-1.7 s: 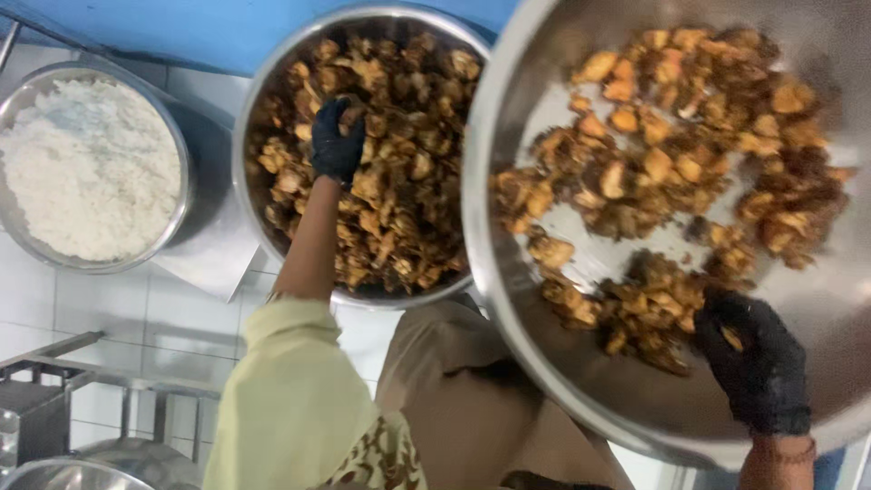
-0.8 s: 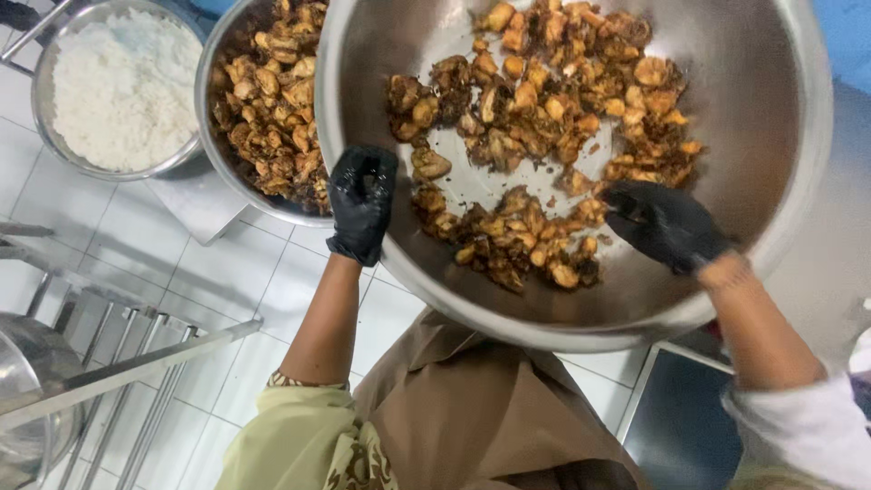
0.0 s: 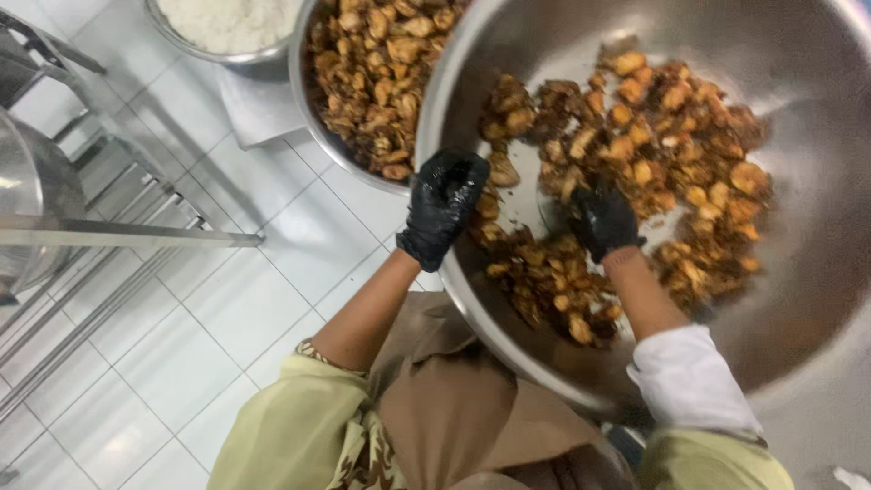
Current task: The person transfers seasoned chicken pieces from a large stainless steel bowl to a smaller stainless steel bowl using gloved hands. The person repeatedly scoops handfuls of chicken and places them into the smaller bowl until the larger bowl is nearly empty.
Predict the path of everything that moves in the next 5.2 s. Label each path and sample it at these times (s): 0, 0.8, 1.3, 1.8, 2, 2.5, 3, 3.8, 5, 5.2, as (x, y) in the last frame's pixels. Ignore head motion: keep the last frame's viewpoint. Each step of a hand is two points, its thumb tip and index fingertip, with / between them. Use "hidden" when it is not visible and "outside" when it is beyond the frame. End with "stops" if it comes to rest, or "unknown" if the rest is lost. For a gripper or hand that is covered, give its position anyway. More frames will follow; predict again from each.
handful of seasoned chicken: hidden hidden (515, 213) (476, 182) (464, 183) (472, 210) (460, 209) (365, 77) hidden hidden
seasoned chicken piece: hidden hidden hidden hidden hidden (527, 231) (483, 205) hidden hidden hidden
handful of seasoned chicken: hidden hidden hidden hidden hidden hidden hidden hidden (592, 189) (560, 191)
left hand: (485, 170)/(483, 167) (510, 183)/(520, 171) (516, 206)/(524, 199) (458, 167)/(476, 163) (441, 164)/(466, 158) (468, 197)/(485, 185) (441, 189)/(458, 184) (364, 75)/(370, 79) (558, 151)/(583, 147) (555, 152)/(579, 147)
right hand: (581, 213)/(582, 183) (579, 187)/(596, 167) (570, 201)/(556, 180) (516, 228)/(504, 210) (474, 245)/(466, 224) (534, 224)/(522, 196) (557, 241)/(556, 205) (575, 213)/(590, 193) (581, 196)/(590, 184) (548, 198)/(554, 187)

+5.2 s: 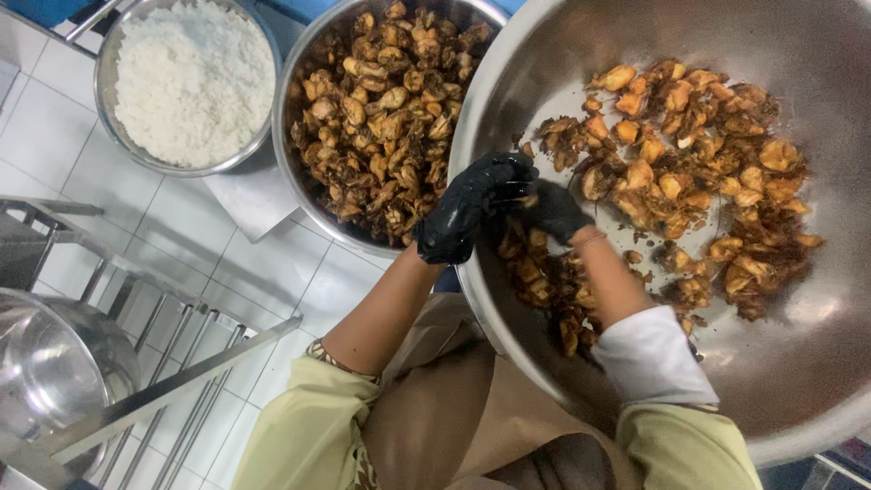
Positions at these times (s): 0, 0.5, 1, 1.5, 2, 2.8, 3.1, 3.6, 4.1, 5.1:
handful of seasoned chicken: (527, 201) (573, 209) (491, 196) (357, 134) hidden hidden hidden hidden hidden hidden
handful of seasoned chicken: hidden hidden hidden (553, 213) (542, 183) (367, 154) hidden hidden hidden hidden
seasoned chicken piece: hidden hidden hidden hidden hidden hidden (613, 205) (618, 178) (489, 218) (387, 133)
left hand: (497, 170)/(520, 161) (538, 190)/(554, 193) (465, 150)/(499, 164) (327, 128)/(344, 123) (384, 177)/(404, 164) (340, 150)/(353, 155) (355, 162)/(367, 156) (430, 158)/(444, 141) (487, 188)/(523, 176) (375, 98)/(382, 100)
right hand: (517, 210)/(521, 199) (583, 203)/(576, 197) (547, 198)/(573, 150) (545, 205)/(544, 196) (516, 195)/(523, 183) (556, 221)/(561, 202) (620, 206)/(632, 185) (621, 201)/(629, 181) (526, 229)/(533, 200) (593, 188)/(611, 162)

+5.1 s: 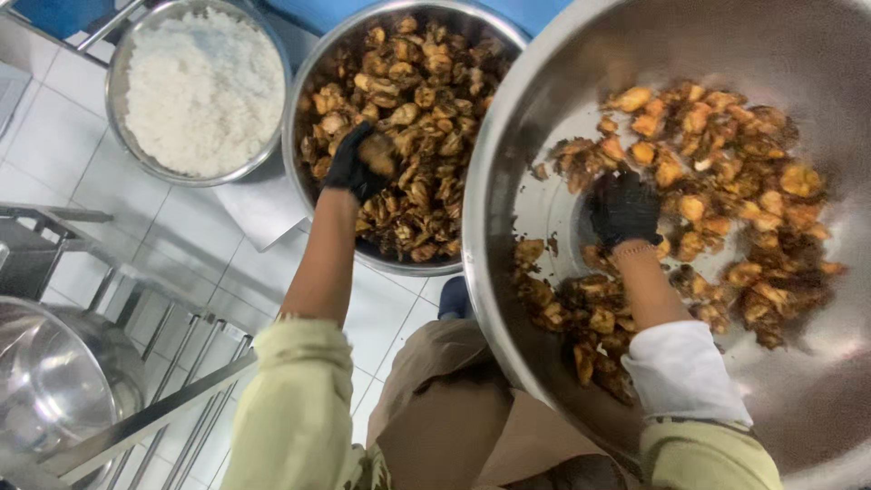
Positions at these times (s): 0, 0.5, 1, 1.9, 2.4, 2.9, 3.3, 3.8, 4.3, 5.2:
handful of seasoned chicken: hidden hidden hidden (494, 242) (322, 186) (315, 127) hidden hidden hidden hidden
seasoned chicken piece: hidden hidden hidden hidden hidden hidden hidden hidden (617, 248) (327, 215)
left hand: (362, 119)/(370, 121) (356, 107)/(359, 100) (371, 194)/(379, 180) (515, 261)/(516, 212) (306, 174)/(322, 174) (299, 109)/(302, 112) (360, 164)/(372, 152) (453, 220)/(464, 207) (548, 253)/(569, 238) (321, 201)/(330, 197)
right hand: (591, 199)/(608, 173) (749, 194)/(722, 198) (632, 197)/(643, 191) (577, 237)/(587, 202) (571, 264)/(574, 244) (692, 246)/(697, 244) (609, 281)/(607, 262) (578, 305)/(577, 275) (600, 265)/(617, 238) (591, 312)/(595, 290)

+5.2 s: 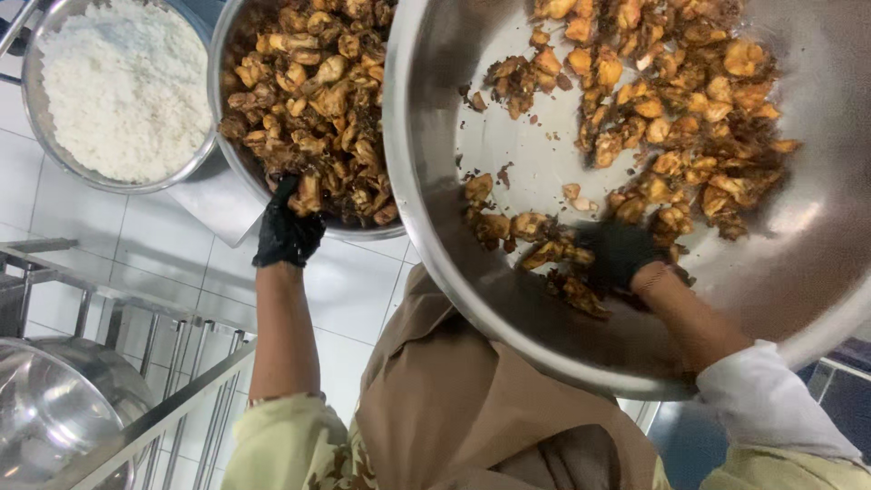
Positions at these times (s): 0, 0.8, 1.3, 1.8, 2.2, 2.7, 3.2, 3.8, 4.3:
handful of seasoned chicken: hidden (566, 226) (503, 171) (304, 185) (316, 122) hidden hidden hidden hidden
handful of seasoned chicken: hidden (499, 225) (499, 225) (499, 225) (521, 213) (558, 174) (318, 170) (303, 128) hidden
left hand: (298, 179)/(308, 174) (312, 150)/(308, 138) (505, 174)/(513, 140) (288, 177)/(303, 170) (301, 106)/(296, 114) (461, 145)/(463, 101) (279, 152)/(318, 154) (286, 140)/(299, 134) (333, 190)/(339, 175)
right hand: (589, 264)/(591, 242) (548, 244)/(550, 222) (551, 222)/(546, 138) (539, 244)/(537, 227) (521, 245)/(529, 213) (553, 182)/(546, 127) (689, 220)/(692, 202) (649, 207)/(646, 197) (567, 204)/(560, 185)

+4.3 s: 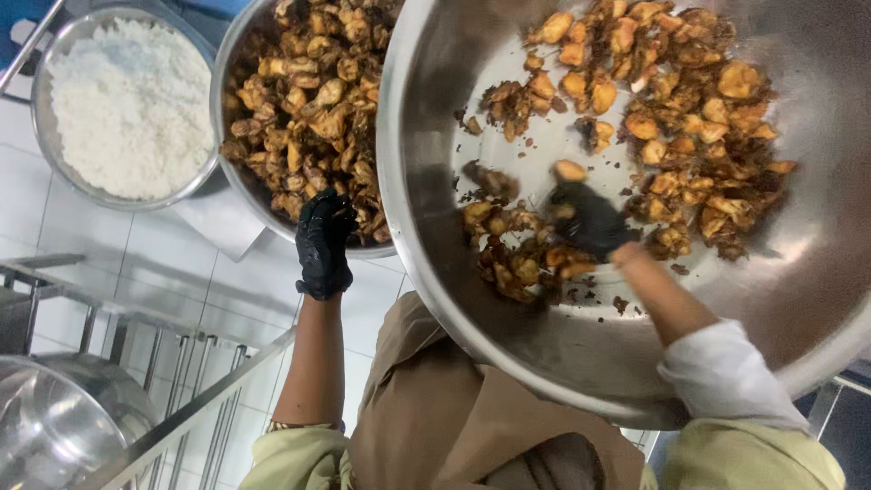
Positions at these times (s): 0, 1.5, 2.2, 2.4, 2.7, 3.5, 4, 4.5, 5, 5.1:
seasoned chicken piece: hidden (413, 222) (348, 239) (305, 169) hidden hidden hidden hidden hidden hidden
seasoned chicken piece: hidden (599, 198) (384, 217) (320, 162) hidden hidden hidden hidden hidden hidden
left hand: (322, 208)/(328, 192) (387, 195)/(418, 199) (341, 192)/(371, 187) (284, 144)/(307, 142) (283, 93)/(295, 106) (310, 203)/(311, 184) (303, 212)/(318, 199) (300, 212)/(316, 201) (306, 212)/(326, 197) (305, 209)/(323, 197)
right hand: (554, 214)/(547, 195) (619, 188)/(594, 183) (547, 236)/(540, 191) (583, 237)/(575, 206) (667, 235)/(657, 212) (685, 121)/(707, 95) (666, 82)/(687, 59) (595, 85)/(617, 52) (533, 83)/(548, 46) (548, 84)/(562, 62)

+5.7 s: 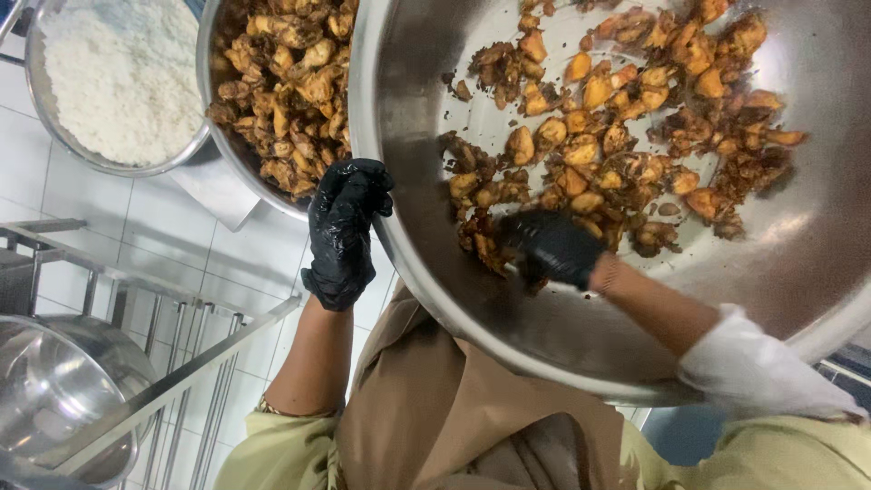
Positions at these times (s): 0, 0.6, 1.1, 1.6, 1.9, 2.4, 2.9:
seasoned chicken piece: (490, 250) (490, 250) (490, 250) (496, 224) (485, 223) (466, 253) hidden
seasoned chicken piece: hidden (572, 217) (568, 224) (563, 233) (555, 222) (514, 228) (276, 108)
left hand: (354, 184)/(372, 170) (419, 195)/(441, 188) (449, 180)/(469, 165) (472, 192)/(493, 167) (480, 184)/(514, 177) (470, 196)/(500, 186) (254, 83)/(271, 85)
right hand: (518, 241)/(513, 228) (610, 199)/(587, 196) (547, 222)/(534, 220) (557, 208)/(535, 190) (579, 199)/(546, 181) (547, 253)/(539, 179) (596, 249)/(600, 209)

